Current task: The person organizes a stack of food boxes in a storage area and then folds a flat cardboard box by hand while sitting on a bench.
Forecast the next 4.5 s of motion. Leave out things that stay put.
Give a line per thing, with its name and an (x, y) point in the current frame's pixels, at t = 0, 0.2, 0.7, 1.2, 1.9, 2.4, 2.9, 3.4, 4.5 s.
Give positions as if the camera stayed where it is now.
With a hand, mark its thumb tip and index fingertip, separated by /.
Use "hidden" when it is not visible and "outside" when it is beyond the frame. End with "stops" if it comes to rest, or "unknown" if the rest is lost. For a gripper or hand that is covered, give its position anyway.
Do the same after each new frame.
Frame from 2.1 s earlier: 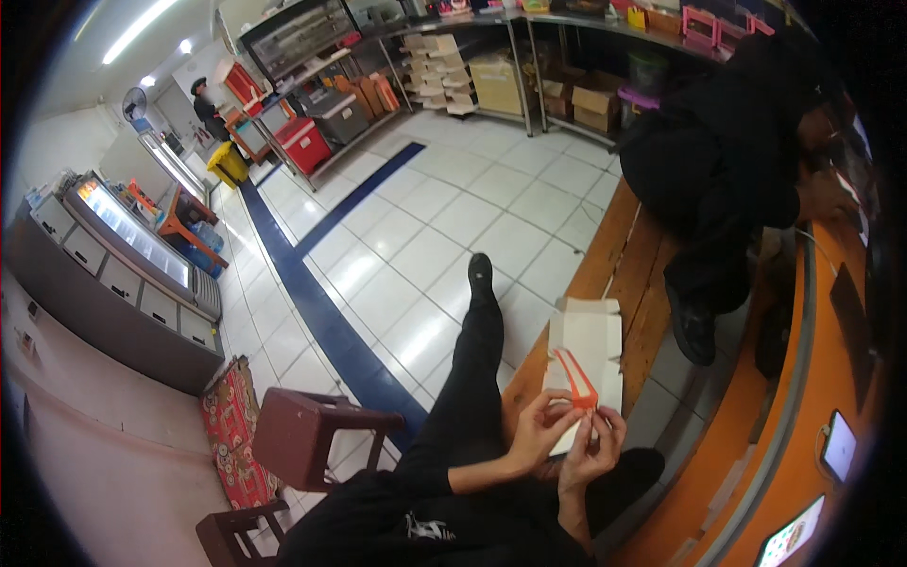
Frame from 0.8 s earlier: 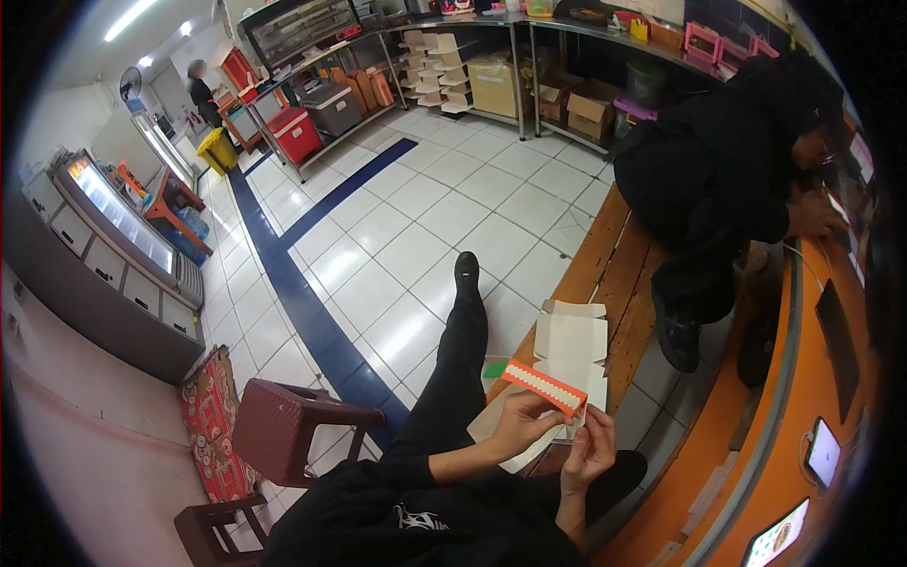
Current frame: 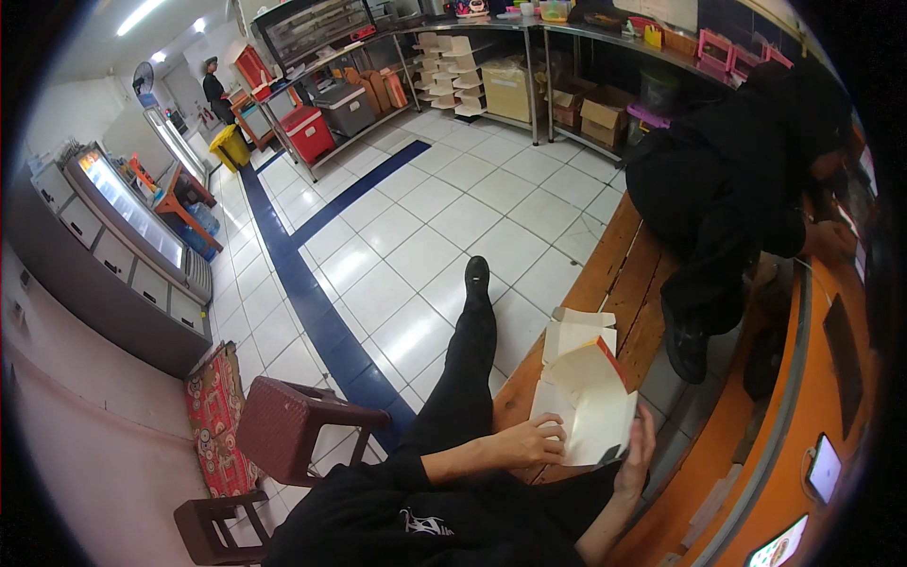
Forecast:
yellow, green and white food box: (587, 404) (574, 399) (552, 393) (520, 398) (530, 395) (528, 386) (591, 395) (605, 398) (612, 388)
left hand: (549, 462)/(560, 461) (528, 445)/(540, 437) (553, 441)/(551, 432) (549, 439)/(554, 436) (545, 444)/(548, 440) (539, 439)/(541, 436) (548, 457)/(557, 426) (556, 420)/(549, 417) (561, 426)/(583, 413)
right hand: (638, 420)/(636, 403) (604, 432)/(606, 415) (573, 434)/(577, 424) (559, 441)/(570, 428) (550, 442)/(559, 438) (542, 442)/(546, 435) (563, 439)/(558, 434) (583, 430)/(574, 432) (622, 434)/(615, 422)

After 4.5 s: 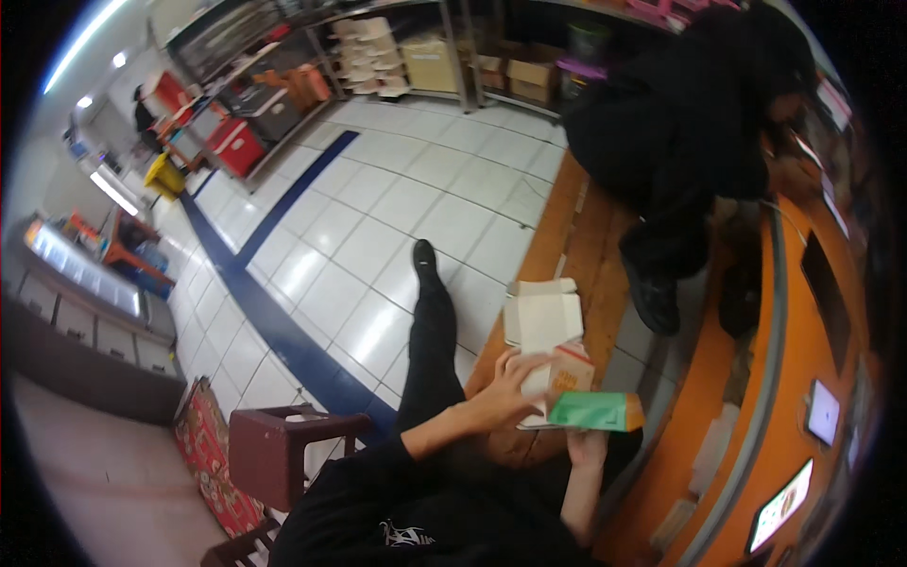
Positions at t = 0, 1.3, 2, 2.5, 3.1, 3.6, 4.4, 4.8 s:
yellow, green and white food box: (575, 395) (561, 295) stops
yellow, green and white food box: (546, 329) (546, 329) (536, 375) (582, 363) (511, 386) (523, 377) (528, 378) (504, 388)
left hand: (536, 411)/(556, 395) (546, 293)/(533, 278) (526, 423)/(524, 406) (542, 456)/(541, 410) (488, 428)/(488, 420) (492, 429)/(494, 425) (496, 443)/(502, 418) (479, 392)/(476, 384)
right hand: (603, 404)/(593, 392) (618, 346)/(621, 343) (559, 399)/(564, 398) (547, 404)/(551, 380) (507, 431)/(508, 410) (504, 430)/(514, 406) (495, 423)/(514, 401) (485, 436)/(495, 415)

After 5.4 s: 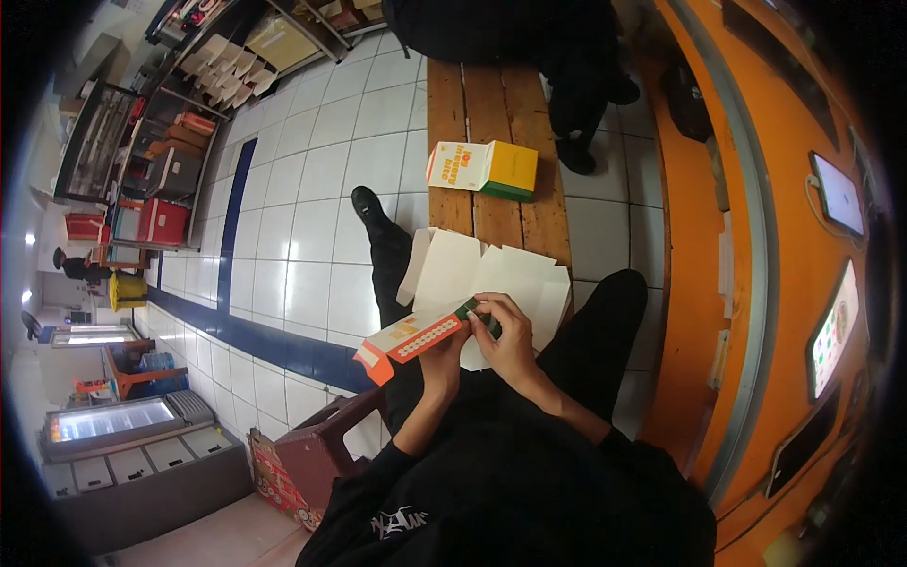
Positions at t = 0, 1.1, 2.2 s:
yellow, green and white food box: (425, 335) (419, 280) (453, 297)
left hand: (464, 327)/(456, 317) (418, 314)/(415, 296) (475, 315)/(463, 310)
right hand: (476, 317)/(481, 311) (495, 307)/(494, 271) (488, 315)/(499, 285)

